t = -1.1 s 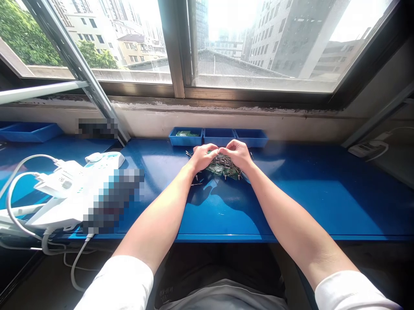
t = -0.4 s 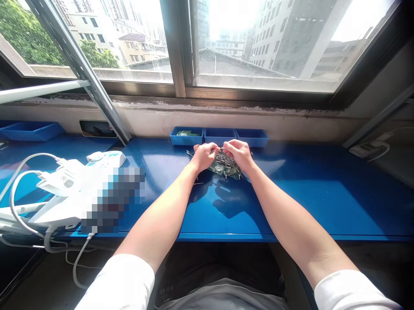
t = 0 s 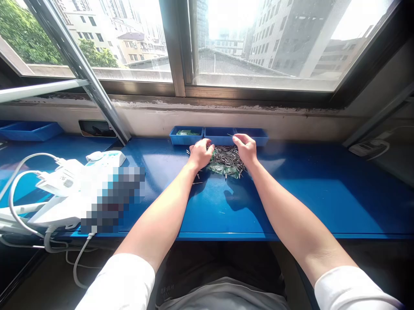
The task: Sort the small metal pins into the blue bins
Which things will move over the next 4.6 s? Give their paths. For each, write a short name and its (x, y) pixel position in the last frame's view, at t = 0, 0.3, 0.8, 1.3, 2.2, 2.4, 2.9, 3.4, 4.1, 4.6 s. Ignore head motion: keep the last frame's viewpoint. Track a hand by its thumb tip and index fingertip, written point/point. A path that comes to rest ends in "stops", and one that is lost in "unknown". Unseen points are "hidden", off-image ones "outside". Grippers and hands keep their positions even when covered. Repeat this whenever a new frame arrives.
small metal pin: (231, 135) (245, 131) hidden hidden hidden hidden hidden hidden hidden hidden
left hand: (214, 145)/(213, 142) (211, 147)/(211, 144) (213, 149)/(213, 147) (215, 155)/(215, 152) (216, 154)/(217, 151) (220, 154)/(221, 151) (220, 148)/(222, 152) (218, 147)/(219, 147) (209, 148)/(210, 145) (211, 146)/(210, 143)
right hand: (234, 138)/(233, 137) (236, 146)/(243, 133) (234, 148)/(241, 135) (224, 151)/(226, 142) (220, 151)/(219, 153) (222, 146)/(222, 149) (221, 145)/(224, 153) (223, 145)/(222, 146) (226, 149)/(230, 135) (223, 149)/(223, 147)

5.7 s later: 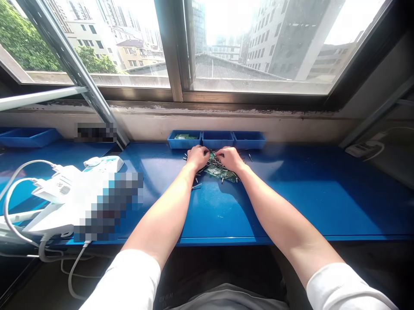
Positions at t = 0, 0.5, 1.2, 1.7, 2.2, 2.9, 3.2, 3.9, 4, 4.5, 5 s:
small metal pin: (215, 154) (217, 150) (217, 148) (222, 140) hidden hidden hidden hidden hidden hidden hidden
left hand: (209, 153)/(210, 153) (217, 155)/(220, 152) (214, 149)/(217, 149) (208, 144)/(209, 143) (204, 150)/(206, 148) (212, 155)/(210, 149) (212, 155)/(211, 151) (216, 153)/(218, 151) (217, 153)/(218, 152) stops
right hand: (218, 156)/(214, 156) (221, 151)/(216, 149) (220, 147)/(220, 147) (226, 146)/(225, 141) (232, 151)/(239, 137) (218, 157)/(218, 156) (219, 156)/(217, 157) (223, 146)/(222, 150) (222, 146)/(222, 152) (222, 143)/(227, 155) (221, 144)/(220, 151)

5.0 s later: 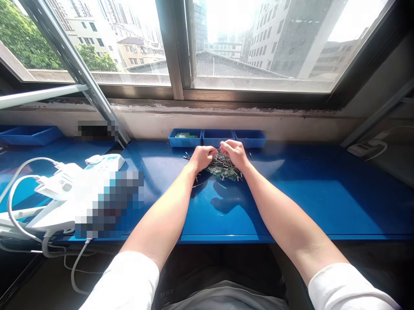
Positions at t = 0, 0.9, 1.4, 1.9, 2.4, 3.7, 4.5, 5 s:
small metal pin: (219, 149) (236, 134) hidden hidden hidden hidden hidden hidden
left hand: (216, 152)/(219, 153) (212, 153)/(214, 152) (214, 154)/(215, 154) (214, 154)/(216, 153) (216, 149)/(217, 147) (211, 149)/(211, 145) (212, 152)/(213, 150) (212, 152)/(213, 151)
right hand: (221, 143)/(221, 150) (231, 148)/(235, 135) (219, 155)/(220, 153) (221, 153)/(220, 155) (220, 146)/(221, 154) (229, 147)/(237, 135) (219, 155)/(219, 154) (219, 155)/(220, 156)

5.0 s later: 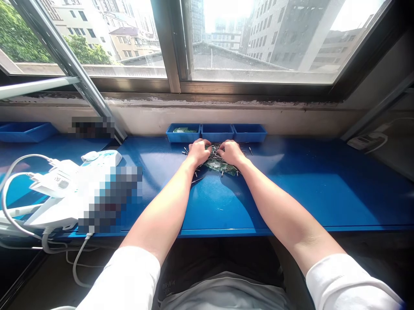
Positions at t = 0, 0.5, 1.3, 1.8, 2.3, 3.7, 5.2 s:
small metal pin: (217, 150) (217, 143) (224, 134) (242, 126) hidden hidden hidden
right hand: (218, 150)/(218, 151) (217, 139)/(220, 149) (226, 135)/(224, 137) (232, 140)/(241, 126) (231, 140)/(230, 137) (218, 140)/(218, 145) (219, 150)/(221, 148)

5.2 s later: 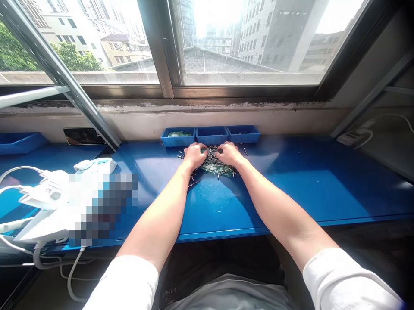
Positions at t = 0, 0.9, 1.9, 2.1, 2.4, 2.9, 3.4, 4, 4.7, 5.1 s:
left hand: (208, 151)/(208, 150) (210, 149)/(211, 142) (212, 148)/(213, 146) (206, 146)/(205, 142) (201, 147)/(200, 144) (206, 149)/(205, 147) (207, 151)/(207, 149) (210, 149)/(212, 145) stops
right hand: (215, 152)/(217, 151) (214, 142)/(214, 142) (215, 147)/(213, 147) (219, 149)/(213, 142) (222, 151)/(218, 133) (217, 149)/(216, 145) (212, 154)/(211, 153) (216, 147)/(211, 144) (213, 148)/(212, 138) (214, 147)/(211, 147)

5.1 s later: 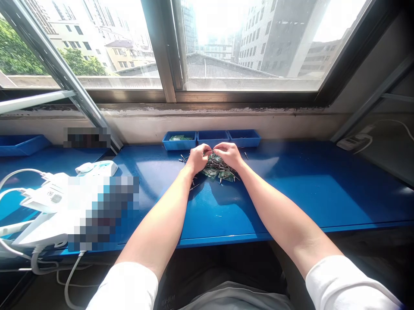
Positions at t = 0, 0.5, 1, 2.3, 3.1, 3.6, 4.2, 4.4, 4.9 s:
small metal pin: (212, 150) (217, 140) hidden hidden hidden hidden hidden hidden hidden
small metal pin: hidden hidden hidden (215, 156) (215, 148) (221, 140) hidden hidden hidden
right hand: (215, 151)/(213, 150) (218, 148)/(217, 140) (216, 149)/(221, 139) (214, 159)/(216, 161) (217, 145)/(216, 149) (221, 143)/(221, 139) (227, 151)/(232, 137) (226, 150)/(229, 138) (212, 159)/(211, 158)

